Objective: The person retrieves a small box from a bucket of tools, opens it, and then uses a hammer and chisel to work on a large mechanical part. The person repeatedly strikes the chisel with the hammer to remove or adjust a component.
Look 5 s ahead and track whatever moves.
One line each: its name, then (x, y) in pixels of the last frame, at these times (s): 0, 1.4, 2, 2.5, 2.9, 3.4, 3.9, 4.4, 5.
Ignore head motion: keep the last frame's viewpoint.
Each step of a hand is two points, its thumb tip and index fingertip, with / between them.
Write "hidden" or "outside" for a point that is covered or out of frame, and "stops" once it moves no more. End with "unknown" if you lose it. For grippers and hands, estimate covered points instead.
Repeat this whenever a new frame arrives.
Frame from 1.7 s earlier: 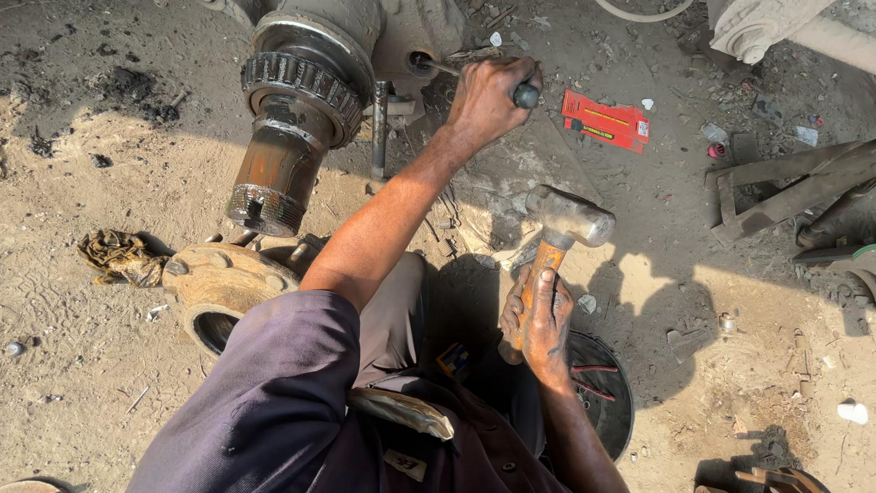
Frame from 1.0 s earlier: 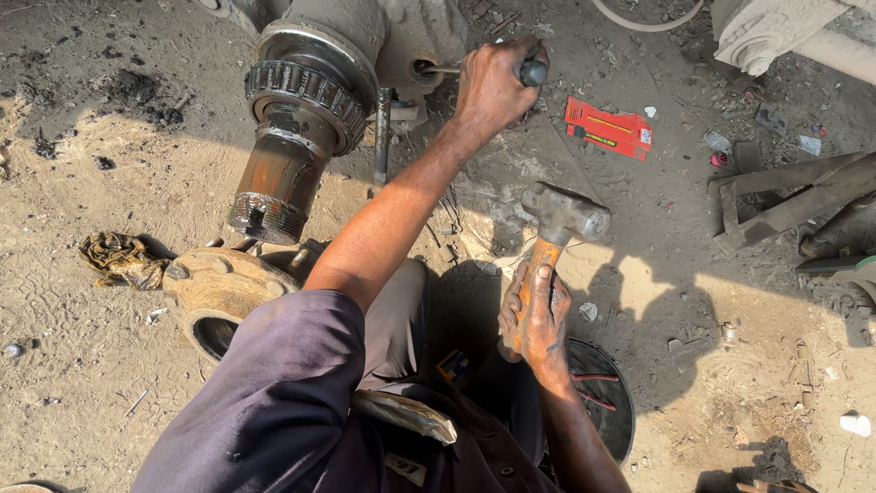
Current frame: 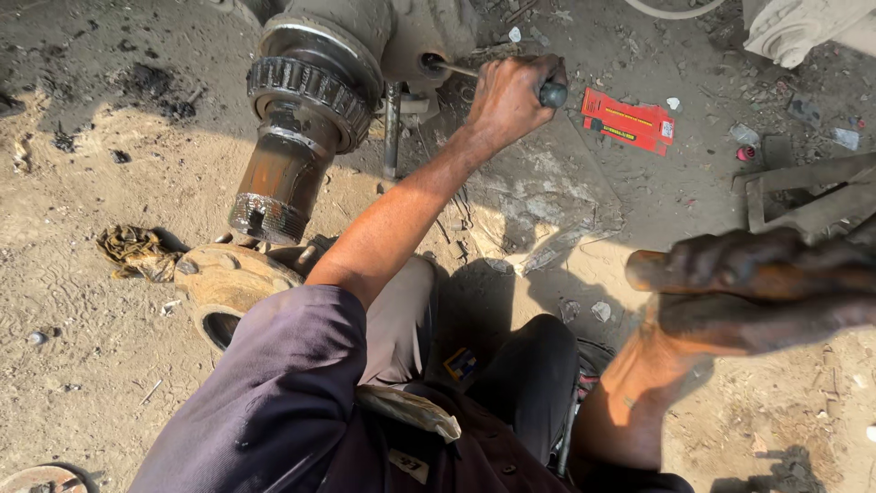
sledge hammer with orange handle: (814, 278) (701, 215) (792, 292) (674, 239) (530, 212) (546, 262) (535, 262) (524, 227) (544, 220)
long screwdriver (chisel) with dark green handle: (498, 79) (491, 98) (491, 102) (489, 98) (475, 105) (474, 121) (460, 110) (458, 104) (445, 91)
left hand: (546, 96)/(554, 80) (528, 135)/(539, 120) (530, 112)/(530, 111) (522, 118)/(528, 112) (514, 108)/(515, 106) (516, 135)/(515, 142) (508, 120)/(502, 121) (501, 102)/(501, 103) (491, 100)/(488, 100)
right hand: (783, 284)/(734, 248) (674, 255)/(652, 250) (709, 285)/(654, 283) (664, 283)/(597, 269) (531, 230)/(504, 243) (545, 281)/(509, 284) (536, 280)/(501, 287) (527, 248)/(499, 260) (542, 247)/(512, 246)

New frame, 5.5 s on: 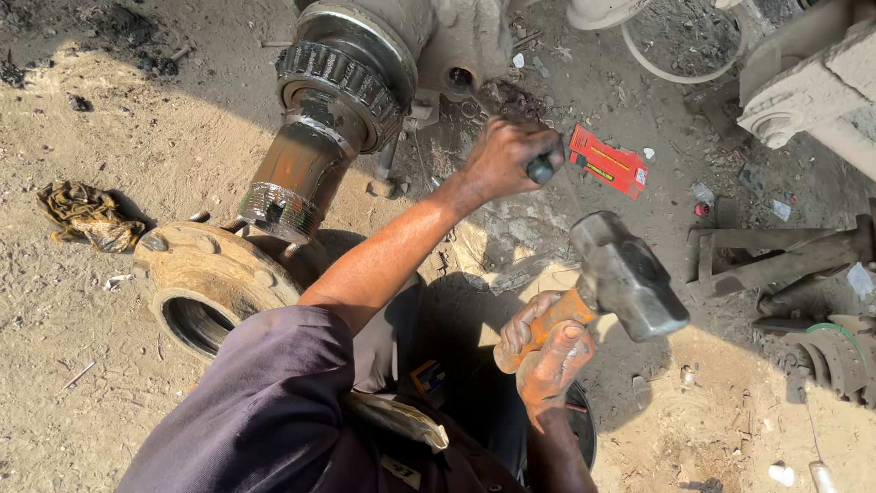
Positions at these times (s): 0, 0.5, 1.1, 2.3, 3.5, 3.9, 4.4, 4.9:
sledge hammer with orange handle: (586, 299) (586, 293) (578, 288) (771, 324) (596, 238) (748, 400) (768, 417) (693, 374)
long screwdriver (chisel) with dark green handle: (508, 131) (511, 112) (519, 99) (534, 111) (540, 124) (527, 129) stops
left hand: (544, 147)/(547, 153) (557, 124)/(567, 125) (571, 108)/(576, 99) (582, 125)/(593, 115) (568, 164)/(575, 157) (548, 170)/(559, 159) (538, 163)/(549, 162) (539, 164)/(551, 164)
right hand: (575, 331)/(538, 311) (583, 321)/(540, 308) (581, 312)/(534, 304) (676, 272)/(636, 247) (607, 274)/(560, 275) (685, 356)/(624, 317) (734, 392)/(683, 342) (620, 343)/(581, 305)

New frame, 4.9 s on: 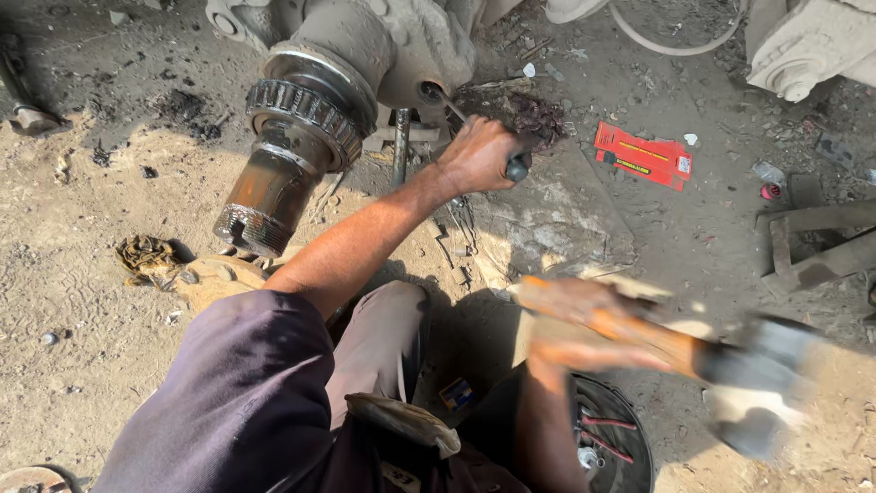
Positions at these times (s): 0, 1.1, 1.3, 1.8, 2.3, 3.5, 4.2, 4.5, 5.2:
sledge hammer with orange handle: (684, 353) (540, 275) (531, 321) (502, 368) (488, 353) (467, 326) (430, 289) (498, 465) (431, 281)
long screwdriver (chisel) with dark green handle: (480, 133) (472, 150) (482, 157) (470, 179) (465, 174) (456, 187) (446, 186) (445, 184) (440, 176)
left hand: (504, 160)/(517, 159) (506, 188)/(515, 169) (522, 177)/(520, 161) (511, 195)/(490, 172) (510, 220)/(486, 185) (490, 218)/(477, 201) (475, 216)/(478, 211) (480, 214)/(465, 212) (471, 216)/(470, 210)
right hand: (596, 325)/(557, 291) (540, 296)/(511, 309) (532, 332)/(502, 350) (501, 389)/(480, 401) (479, 370)/(467, 380) (446, 339)/(439, 314) (410, 305)/(421, 295) (454, 432)/(443, 393) (405, 294)/(423, 289)

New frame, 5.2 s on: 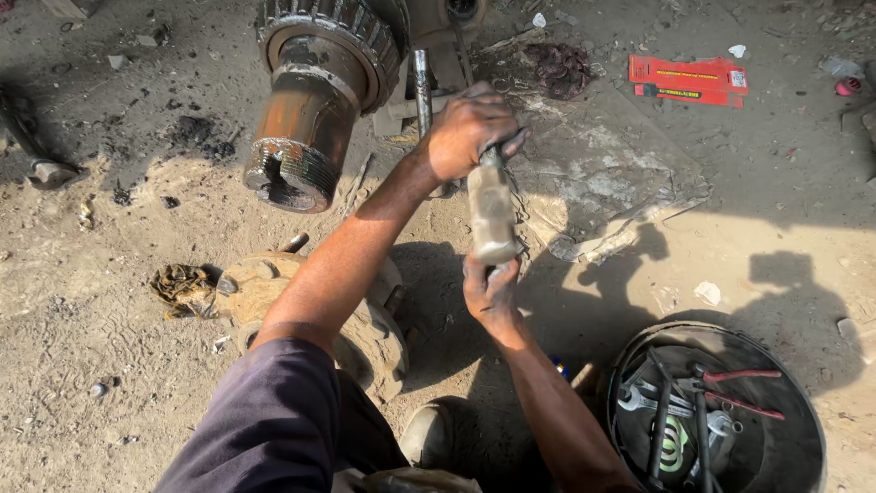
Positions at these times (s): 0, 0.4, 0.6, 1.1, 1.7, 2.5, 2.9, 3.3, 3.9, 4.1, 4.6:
sledge hammer with orange handle: (493, 226) (564, 354) (463, 239) (559, 299) (582, 294) (504, 226) (604, 393) (608, 351) (521, 230) (531, 225) (542, 236)
long screwdriver (chisel) with dark green handle: (475, 103) (478, 106) (463, 92) (483, 98) (477, 99) (478, 101) (472, 113) (472, 102) (477, 96) (484, 91) (508, 73)
left hand: (522, 140)/(518, 136) (520, 135)/(504, 136) (507, 120)/(497, 125) (524, 138)/(518, 132) (521, 122)/(506, 125) (514, 176)/(505, 135) (500, 154)/(505, 138) (506, 128)/(498, 128) (509, 147)/(507, 124) (527, 134)/(520, 123) (578, 112)/(563, 78)
right hand: (465, 249)/(485, 237) (493, 305)/(490, 273) (457, 259)/(467, 252) (543, 330)/(509, 285) (576, 320)/(530, 283) (490, 255)/(479, 243) (528, 343)/(525, 324) (558, 355)/(528, 307) (520, 257)/(489, 249) (532, 250)/(496, 251) (544, 264)/(506, 260)

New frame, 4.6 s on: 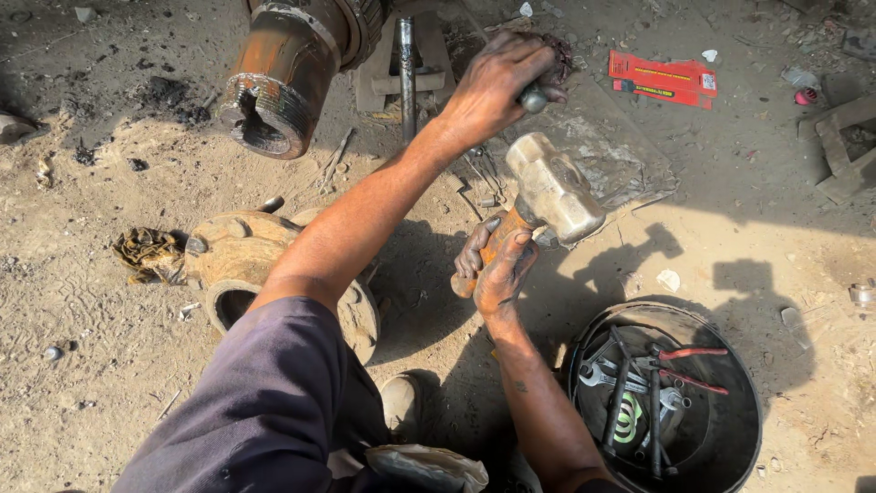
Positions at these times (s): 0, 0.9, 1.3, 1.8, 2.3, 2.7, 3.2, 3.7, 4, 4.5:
sledge hammer with orange handle: (526, 214) (527, 219) (527, 221) (628, 259) (664, 249) (540, 202) (574, 194) (557, 194) (613, 285) (627, 295)
long screwdriver (chisel) with dark green handle: (498, 58) (512, 45) (509, 44) (499, 57) (486, 78) stops
left hand: (563, 99)/(550, 65) (525, 75)/outside (547, 63)/(553, 27) (557, 78)/(540, 81) (508, 110)/(529, 106) (524, 114)/(530, 108) (509, 123)/(531, 100) (512, 117)/(517, 106) (508, 109)/(525, 101) (504, 110)/(523, 103)
right hand: (527, 238)/(489, 238) (526, 243)/(489, 243) (526, 251)/(492, 243) (623, 291)/(541, 257) (657, 267)/(591, 243) (541, 231)/(499, 220) (576, 214)/(523, 209) (562, 216)/(507, 220) (590, 241)/(537, 218) (616, 294)/(566, 238)

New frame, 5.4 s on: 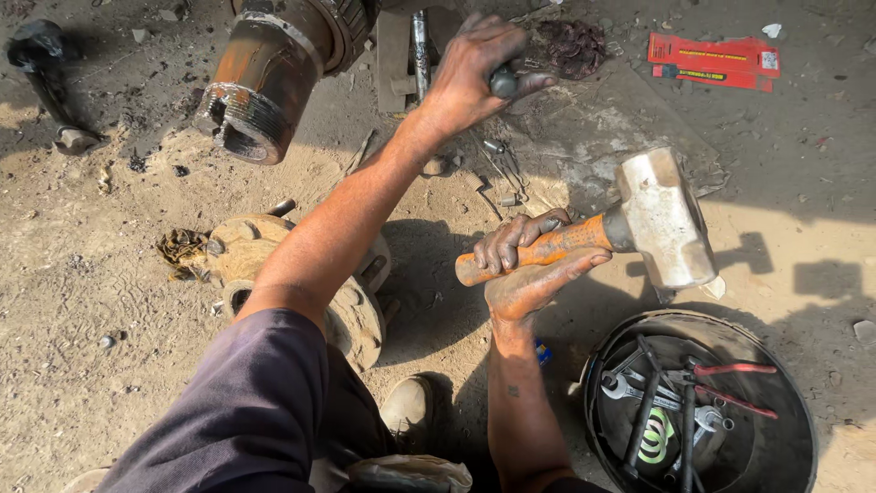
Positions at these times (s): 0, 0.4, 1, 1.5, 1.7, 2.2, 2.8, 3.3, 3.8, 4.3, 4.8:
sledge hammer with orange handle: (602, 233) (602, 250) (508, 176) (499, 141) (572, 222) (580, 215) (572, 211) (580, 214) (573, 212) (577, 205) (606, 307)
long screwdriver (chisel) with dark green handle: (485, 55) (506, 39) (486, 48) (472, 41) (483, 56) (504, 42) (508, 18) outside (506, 4) (510, 23) (486, 38)
left hand: (548, 86)/(512, 68) (549, 63)/(537, 55) (538, 39)/(506, 58) (519, 47)/(511, 41) (527, 60)/(524, 66) (559, 54)/(538, 41) (586, 59)/(544, 14) outside outside (550, 36)/(552, 33) (536, 50)/(530, 56)
right hand: (607, 267)/(532, 239) (602, 290)/(525, 252) (504, 205)/(481, 216) (493, 157)/(477, 183) (540, 254)/(522, 225) (564, 251)/(526, 228) (555, 248)/(517, 230) (555, 254)/(526, 235) (560, 254)/(519, 235) (562, 244)/(522, 232) (565, 321)/(525, 260)

